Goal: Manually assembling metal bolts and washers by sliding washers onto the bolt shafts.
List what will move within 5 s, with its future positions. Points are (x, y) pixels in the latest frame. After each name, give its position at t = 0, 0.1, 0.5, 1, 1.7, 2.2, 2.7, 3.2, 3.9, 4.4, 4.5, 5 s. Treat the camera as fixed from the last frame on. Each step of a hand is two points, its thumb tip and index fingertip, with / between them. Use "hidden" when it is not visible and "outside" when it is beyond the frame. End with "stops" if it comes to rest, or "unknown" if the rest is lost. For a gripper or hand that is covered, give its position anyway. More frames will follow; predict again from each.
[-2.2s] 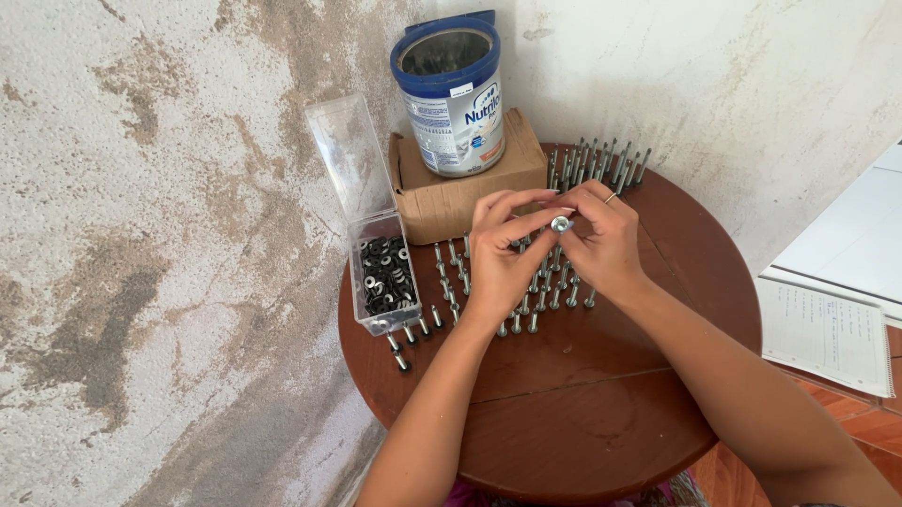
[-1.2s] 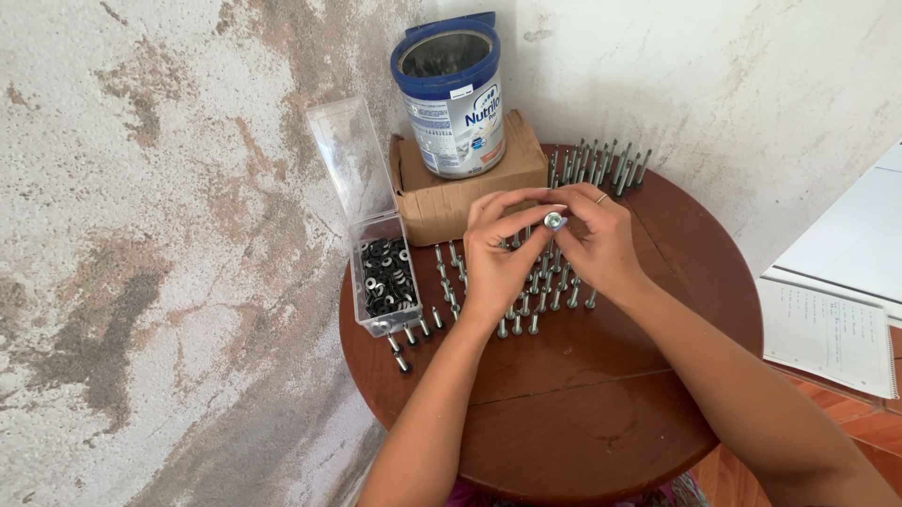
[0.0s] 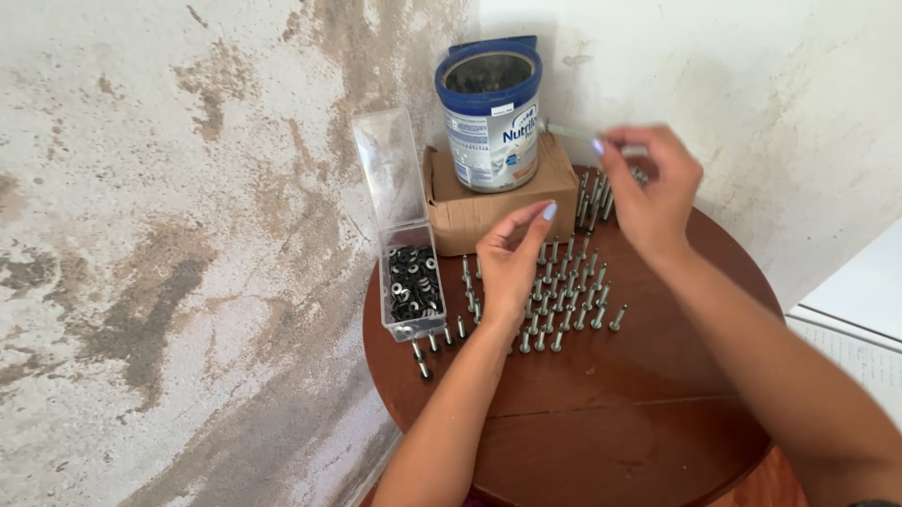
silver bolt with washer: (569, 132) (551, 95) (512, 72) hidden hidden hidden hidden hidden hidden hidden hidden hidden
silver bolt with washer: hidden hidden hidden hidden hidden (626, 219) (547, 197) (568, 217) (573, 222) (579, 232) (580, 234) (593, 250)
left hand: (551, 210)/(549, 201) (553, 213)/(554, 205) (553, 213)/(555, 208) (552, 213)/(555, 210) (559, 214)/(558, 209) (559, 217)/(558, 211) (550, 212)/(562, 211) (579, 227)/(577, 207) (583, 236)/(577, 222) (594, 243)/(587, 226) (594, 245)/(586, 225) (603, 260)/(599, 239)
right hand: (595, 142)/(602, 132) (585, 101)/(584, 96) (524, 58)/(516, 53) (543, 72)/(527, 59) (628, 194)/(624, 188) (636, 208)/(627, 203) (583, 204)/(579, 203) (591, 228)/(598, 217) (569, 252)/(567, 239) (569, 248)/(580, 236) (568, 247)/(578, 236) (578, 247)/(591, 249)

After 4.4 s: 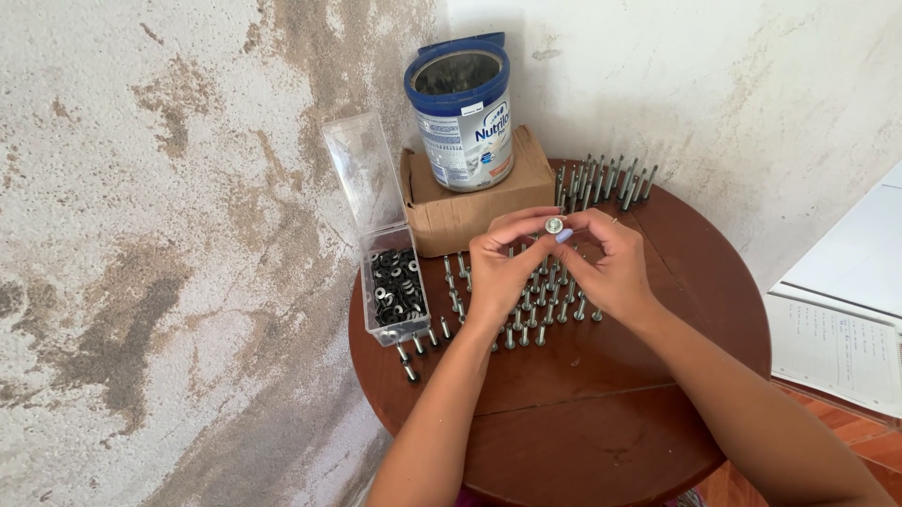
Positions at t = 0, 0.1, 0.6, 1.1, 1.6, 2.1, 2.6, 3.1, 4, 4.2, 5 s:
silver bolt with washer: (554, 225) (555, 227) (569, 242) (569, 243) (567, 241) (571, 246) (571, 244) (568, 243) (568, 240) (563, 237) (553, 230)
left hand: (568, 235)/(560, 219) (569, 237)/(559, 218) (578, 251)/(572, 231) (580, 251)/(574, 232) (577, 247)/(574, 228) (580, 250)/(578, 231) (581, 248)/(576, 231) (577, 248)/(575, 229) (578, 246)/(575, 227) (573, 240)/(570, 224) (567, 235)/(563, 216)
right hand: (546, 242)/(556, 229) (545, 241)/(554, 229) (555, 240)/(568, 241) (560, 236)/(559, 228) (566, 236)/(559, 235) (562, 235)/(570, 243) (560, 236)/(556, 233) (559, 236)/(552, 234) (560, 237)/(574, 241) (563, 232)/(559, 222) (556, 235)/(560, 231)

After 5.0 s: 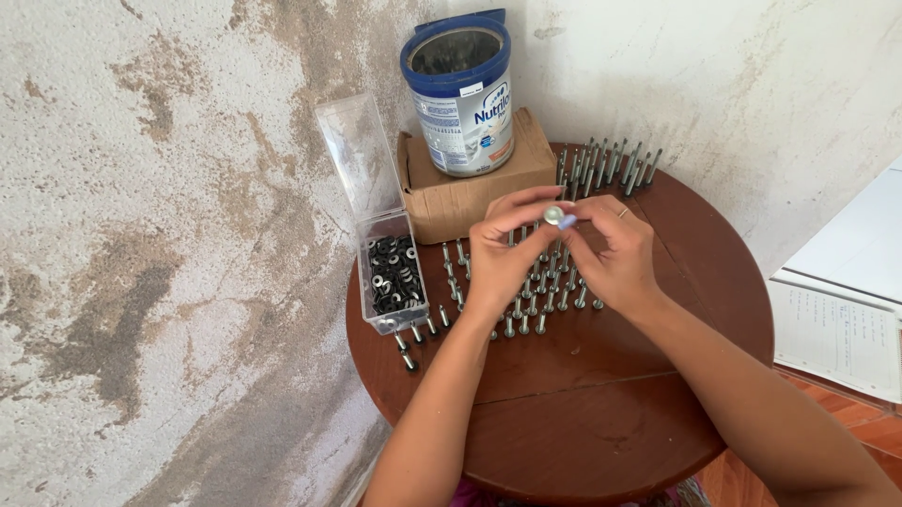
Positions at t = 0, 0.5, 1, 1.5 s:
silver bolt with washer: (554, 217) (536, 217) (536, 214) (533, 112)
left hand: (568, 223)/(565, 203) (538, 202)/(536, 192) (537, 202)/(533, 189) (575, 223)/(577, 210)
right hand: (557, 222)/(562, 218) (540, 242)/(547, 239) (545, 237)/(540, 233) (566, 123)/(559, 111)

